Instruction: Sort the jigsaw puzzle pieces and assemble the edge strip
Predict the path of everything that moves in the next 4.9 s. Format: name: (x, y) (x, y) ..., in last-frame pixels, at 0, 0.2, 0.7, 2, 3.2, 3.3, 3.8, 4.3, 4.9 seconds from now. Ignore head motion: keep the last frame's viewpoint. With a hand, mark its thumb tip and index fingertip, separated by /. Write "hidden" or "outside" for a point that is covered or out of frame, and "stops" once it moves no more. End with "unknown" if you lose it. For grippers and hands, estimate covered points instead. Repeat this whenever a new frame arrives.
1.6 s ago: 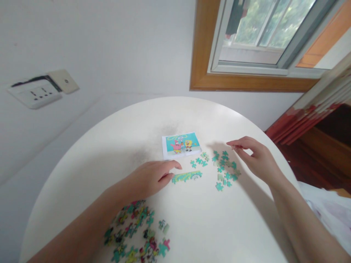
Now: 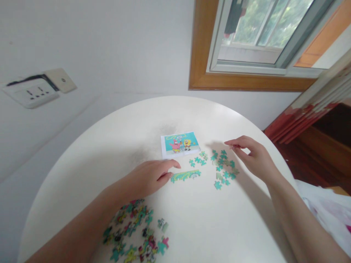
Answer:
pale green puzzle piece: (203, 155) (203, 155) (203, 155) (204, 155) (206, 151) (207, 151) (207, 148) (205, 168) (204, 171)
right hand: (233, 146)/(225, 145) (233, 146)/(225, 145) (233, 146)/(225, 145) (203, 153)/(207, 153) (211, 152)/(205, 150) (211, 152)/(205, 151) (210, 148)/(207, 147) (210, 168)/(204, 169) (212, 172)/(204, 171)

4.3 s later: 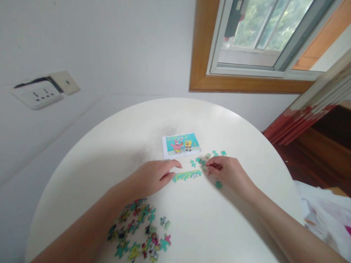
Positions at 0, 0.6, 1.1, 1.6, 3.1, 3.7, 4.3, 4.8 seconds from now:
pale green puzzle piece: (205, 168) (204, 171) (204, 172) (203, 172) (201, 171) (209, 161) (208, 155) (208, 155)
right hand: (210, 168)/(204, 169) (212, 172)/(205, 171) (208, 174)/(206, 174) (206, 175)/(203, 169) (207, 171)/(203, 172) (213, 161)/(207, 162) (224, 149)/(220, 150) (224, 150)/(220, 150)

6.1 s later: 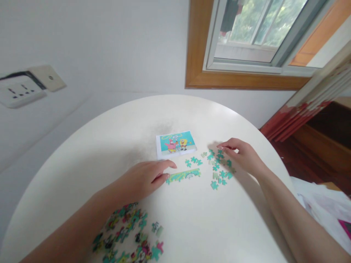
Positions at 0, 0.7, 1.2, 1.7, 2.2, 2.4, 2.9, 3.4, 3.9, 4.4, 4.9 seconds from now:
right hand: (223, 148)/(218, 149) (230, 143)/(227, 145) (231, 149)/(228, 151) (234, 161)/(229, 161) (235, 160)/(232, 161) (234, 158)/(231, 158) (233, 158)/(229, 159) (227, 177)/(223, 172) (229, 174)/(223, 173) (233, 162)/(228, 164) (229, 166)/(224, 169)

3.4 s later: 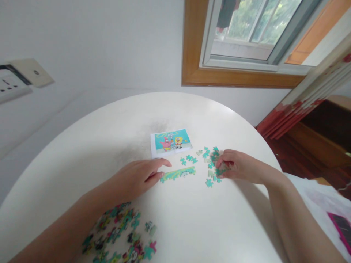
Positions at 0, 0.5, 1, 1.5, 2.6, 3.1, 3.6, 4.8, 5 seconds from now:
right hand: (222, 175)/(218, 170) (224, 171)/(218, 171) (228, 160)/(223, 162) (224, 164)/(219, 167) (215, 169)/(211, 172) (215, 169)/(210, 172) (210, 174)/(195, 175) (233, 146)/(221, 147) (229, 149)/(216, 151)

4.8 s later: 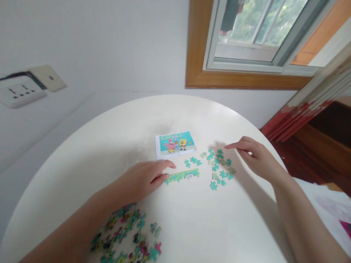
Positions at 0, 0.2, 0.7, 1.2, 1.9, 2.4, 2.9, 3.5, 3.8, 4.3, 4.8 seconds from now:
right hand: (239, 148)/(226, 150) (234, 151)/(221, 153) (232, 151)/(220, 149) (235, 154)/(227, 154) (230, 161)/(225, 161) (238, 149)/(231, 149) (240, 148)/(234, 149) stops

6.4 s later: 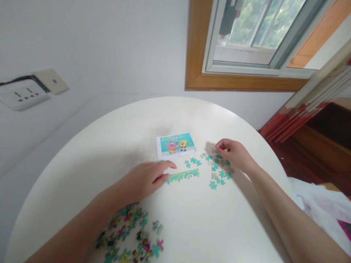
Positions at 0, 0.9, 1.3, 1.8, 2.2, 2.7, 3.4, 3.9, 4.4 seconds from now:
teal puzzle piece: (216, 150) (205, 165) (202, 168) (202, 169) (202, 169) (204, 167) (223, 151) (214, 151) (213, 152)
right hand: (215, 150)/(215, 151) (208, 166)/(207, 164) (206, 169)/(204, 168) (205, 170)/(204, 169) (206, 170)/(204, 169) (209, 168)/(207, 168) (225, 152)/(224, 153) (217, 151)/(217, 152) (222, 151)/(217, 152)

